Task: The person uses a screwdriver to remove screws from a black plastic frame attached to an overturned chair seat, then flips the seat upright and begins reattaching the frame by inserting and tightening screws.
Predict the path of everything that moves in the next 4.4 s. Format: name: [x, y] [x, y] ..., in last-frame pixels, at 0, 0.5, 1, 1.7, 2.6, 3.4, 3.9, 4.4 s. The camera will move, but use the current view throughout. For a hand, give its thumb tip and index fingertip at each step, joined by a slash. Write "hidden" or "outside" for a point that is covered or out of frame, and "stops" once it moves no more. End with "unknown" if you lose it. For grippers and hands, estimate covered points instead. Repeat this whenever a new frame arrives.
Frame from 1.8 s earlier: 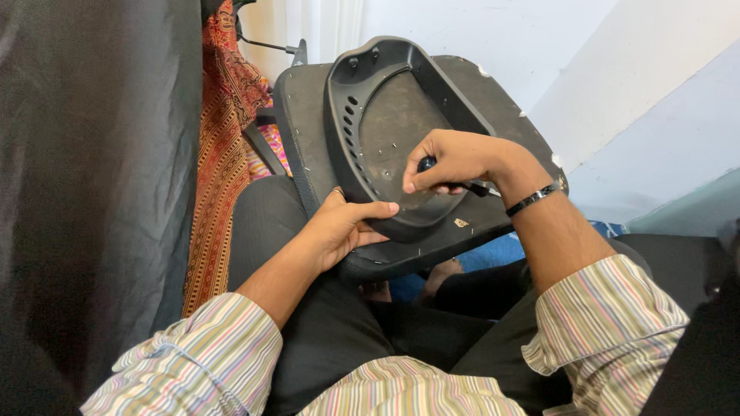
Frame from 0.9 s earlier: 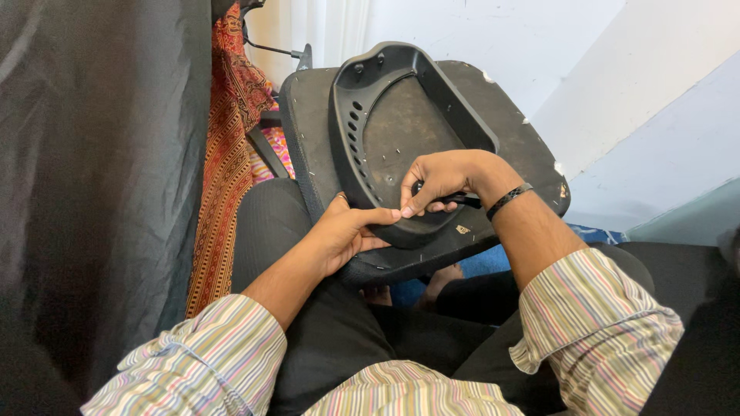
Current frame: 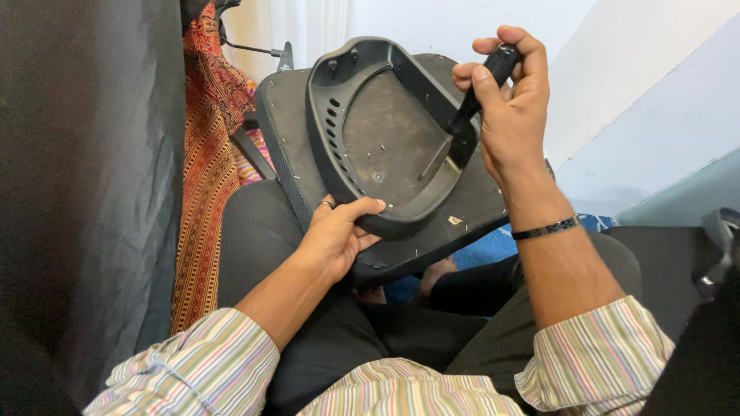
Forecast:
black-handled screwdriver: [465, 113] [446, 130] [441, 124] [440, 129] [440, 131] [481, 132] [473, 191] [410, 187]
small metal screw: [390, 206] [393, 208] [394, 206] [394, 209] [394, 208] [393, 216] [392, 221] [387, 210]
left hand: [379, 204]/[359, 189] [380, 205]/[360, 192] [383, 202]/[362, 189] [380, 205]/[360, 193] [389, 201]/[353, 196] [385, 204]/[373, 202] [386, 220]/[363, 216] [388, 218]/[363, 216]
right hand: [477, 69]/[501, 33] [446, 114]/[491, 50] [441, 105]/[490, 33] [442, 110]/[485, 40] [448, 113]/[487, 39] [474, 94]/[496, 63] [401, 217]/[392, 213] [391, 210]/[391, 210]

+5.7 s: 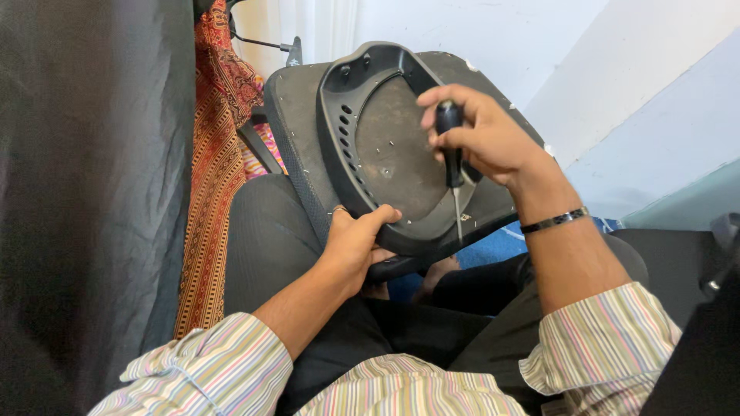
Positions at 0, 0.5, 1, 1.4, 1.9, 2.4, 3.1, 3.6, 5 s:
black-handled screwdriver: [453, 164] [469, 150] [463, 157] [461, 158] [453, 154] [454, 159] [445, 149] stops
left hand: [397, 211]/[382, 206] [387, 211]/[363, 204] [387, 211]/[366, 205] [385, 212]/[364, 202] [385, 211]/[365, 203] [385, 210]/[369, 200] [385, 210]/[366, 197] [385, 210]/[370, 197] [383, 213]/[366, 202]
right hand: [433, 142]/[419, 103] [487, 109]/[530, 63] [481, 120]/[522, 79] [472, 129]/[513, 83] [455, 101]/[489, 81] [476, 97]/[473, 107] [454, 111]/[451, 81] [443, 108]/[452, 67] [443, 98]/[468, 73]

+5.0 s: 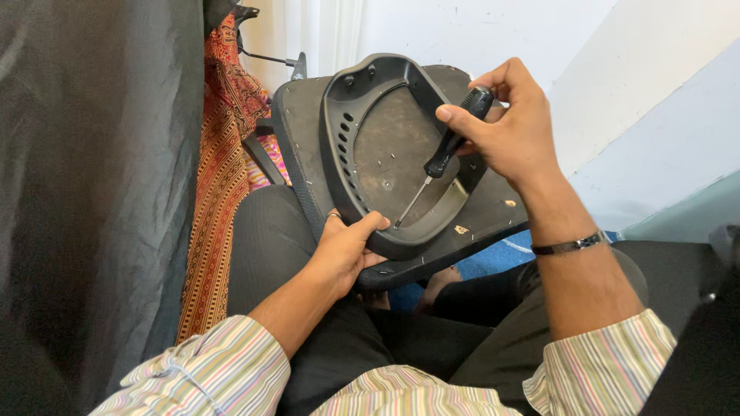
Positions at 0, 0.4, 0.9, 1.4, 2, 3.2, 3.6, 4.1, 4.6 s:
black plastic armrest frame: [342, 154] [345, 153] [346, 151] [346, 149] [344, 150] [352, 145] [336, 132] [327, 135] [323, 137]
black-handled screwdriver: [443, 154] [434, 148] [441, 149] [443, 151] [438, 152] [458, 208] [428, 195] [428, 161] [471, 135]
small metal screw: [397, 225] [399, 226] [401, 224] [399, 223] [398, 223] [371, 214] hidden hidden hidden
left hand: [385, 219]/[368, 208] [391, 223]/[369, 209] [392, 220]/[372, 205] [388, 218]/[371, 202] [386, 218]/[368, 206] [358, 197]/[355, 191] [334, 167]/[341, 173] [379, 208]/[377, 213] [377, 209]/[375, 217]
right hand: [444, 107]/[469, 83] [448, 112]/[457, 74] [460, 106]/[463, 70] [462, 111]/[473, 71] [453, 117]/[466, 76] [448, 245]/[439, 209] [413, 225]/[412, 190] [412, 179]/[409, 162] [402, 150]/[404, 145]

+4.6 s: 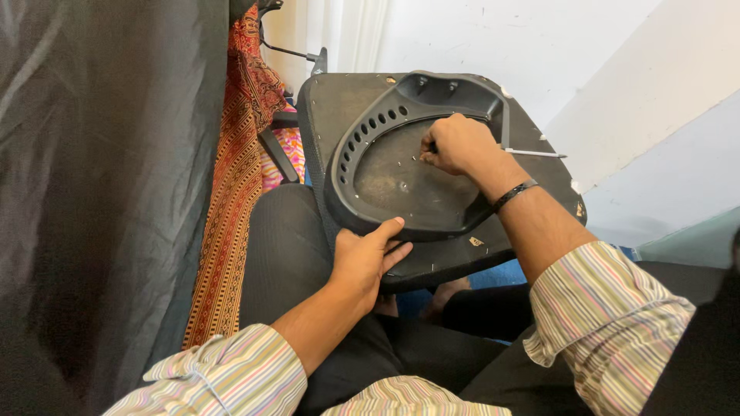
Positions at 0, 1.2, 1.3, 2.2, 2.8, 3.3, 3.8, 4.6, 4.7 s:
black-handled screwdriver: [497, 149] [487, 185] [487, 186] [487, 192] [466, 154] [454, 158] [476, 151] [472, 153] [470, 154]
small metal screw: [416, 157] hidden hidden [412, 220] stops
right hand: [425, 160]/[427, 154] [412, 208]/[419, 207] [410, 212]/[419, 211] [425, 224]/[426, 222] [452, 166]/[438, 143] [451, 147]/[471, 102] [480, 137]/[528, 81] [477, 139]/[521, 82] [476, 139]/[517, 83]

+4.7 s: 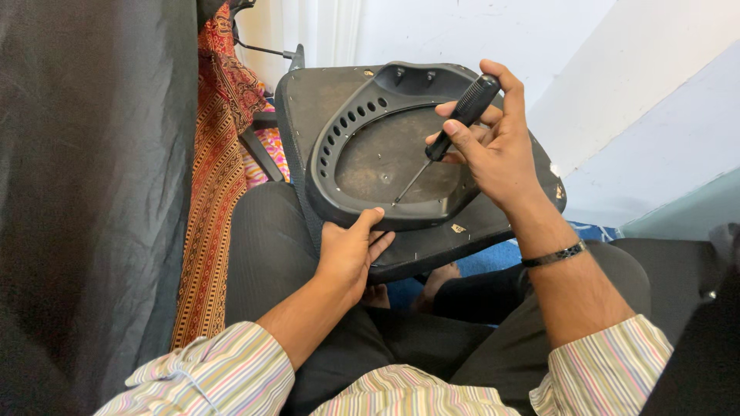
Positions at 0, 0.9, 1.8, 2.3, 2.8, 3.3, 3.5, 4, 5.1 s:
black-handled screwdriver: [445, 139] [433, 138] [442, 132] [441, 136] [433, 138] [434, 139] [428, 137] [437, 143] [429, 136]
right hand: [450, 124]/[486, 65] [441, 131]/[462, 64] [454, 101]/[469, 46] [443, 101]/[465, 50] [444, 108]/[448, 65] [438, 104]/[445, 70] [434, 104]/[445, 52] [444, 96]/[456, 68] [439, 113]/[455, 59]

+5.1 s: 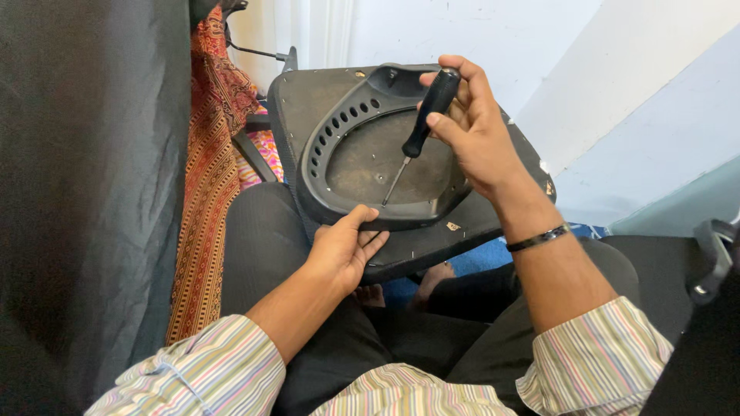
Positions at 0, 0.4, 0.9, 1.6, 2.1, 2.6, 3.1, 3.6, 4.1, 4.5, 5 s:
black plastic armrest frame: [320, 136] [321, 135] [319, 137] [336, 123] [348, 103] [341, 102] stops
black-handled screwdriver: [419, 134] [420, 136] [489, 102] [492, 158] [444, 178] [435, 137] [393, 140] [423, 174] [423, 181] [424, 182] [417, 143]
small metal screw: [373, 155] [373, 155] [373, 155] [373, 155] [373, 155] [373, 155] [375, 154] [369, 188] [373, 202] [374, 202] hidden
left hand: [374, 212]/[372, 212] [373, 212]/[370, 213] [372, 210]/[369, 213] [351, 189]/[351, 194] [362, 183]/[357, 186] [360, 194]/[364, 204] [358, 193]/[366, 203] [356, 202]/[358, 203] stops
right hand: [428, 112]/[443, 58] [429, 111]/[451, 72] [490, 64]/[525, 21] [467, 194]/[453, 149] [411, 204]/[423, 178] [418, 149]/[411, 142] [380, 154]/[382, 146] [380, 185]/[380, 188] [381, 201]/[378, 202] [383, 201]/[381, 201] [396, 135]/[381, 118]

